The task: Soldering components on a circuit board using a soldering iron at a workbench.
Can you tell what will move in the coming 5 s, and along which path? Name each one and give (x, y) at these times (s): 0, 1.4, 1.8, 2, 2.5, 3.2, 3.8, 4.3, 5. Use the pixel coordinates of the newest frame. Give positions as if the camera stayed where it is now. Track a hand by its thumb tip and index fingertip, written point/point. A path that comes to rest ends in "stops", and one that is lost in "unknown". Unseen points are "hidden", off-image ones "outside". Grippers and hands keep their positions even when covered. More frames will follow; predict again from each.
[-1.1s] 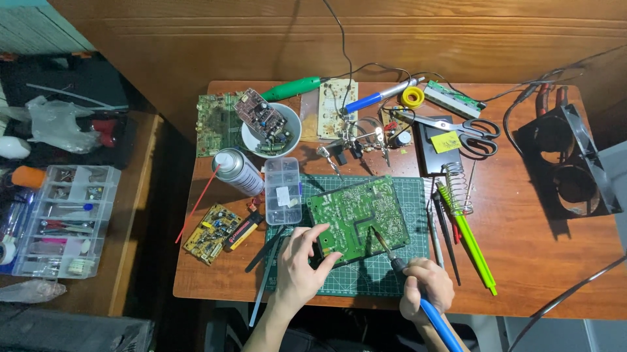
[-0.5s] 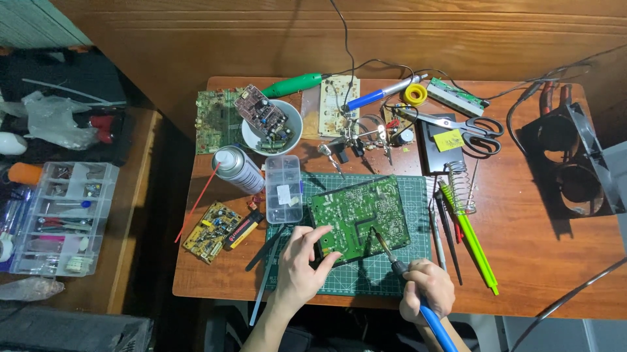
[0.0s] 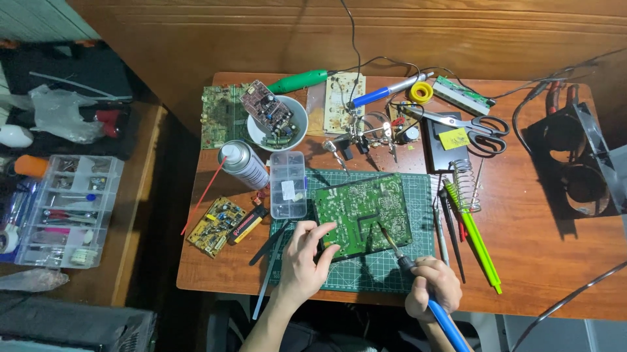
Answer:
blue-handled soldering iron: (415, 276) (389, 289) (390, 289) (390, 289) (391, 289) (386, 293) (388, 293) (392, 288) (404, 284)
right hand: (421, 277)/(413, 273) (394, 310)/(386, 292) (396, 309)/(388, 291) (394, 308)/(386, 292) (396, 307)/(387, 291) (389, 312)/(381, 296) (391, 309)/(383, 295) (396, 295)/(388, 289) (408, 286)/(400, 283)

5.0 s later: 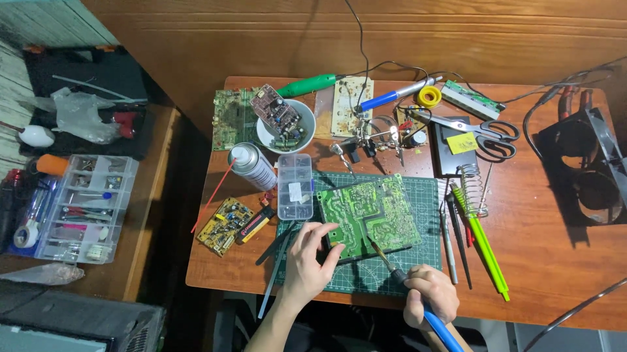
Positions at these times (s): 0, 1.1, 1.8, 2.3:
blue-handled soldering iron: (409, 287) (415, 286) (415, 285) (428, 283)
left hand: (341, 245)/(335, 227) (356, 256)/(334, 217) (356, 262)/(341, 217) (353, 262)/(344, 224)
right hand: (413, 289)/(405, 287) (420, 287)/(410, 283) (425, 285)/(413, 279) (440, 293)/(431, 276)

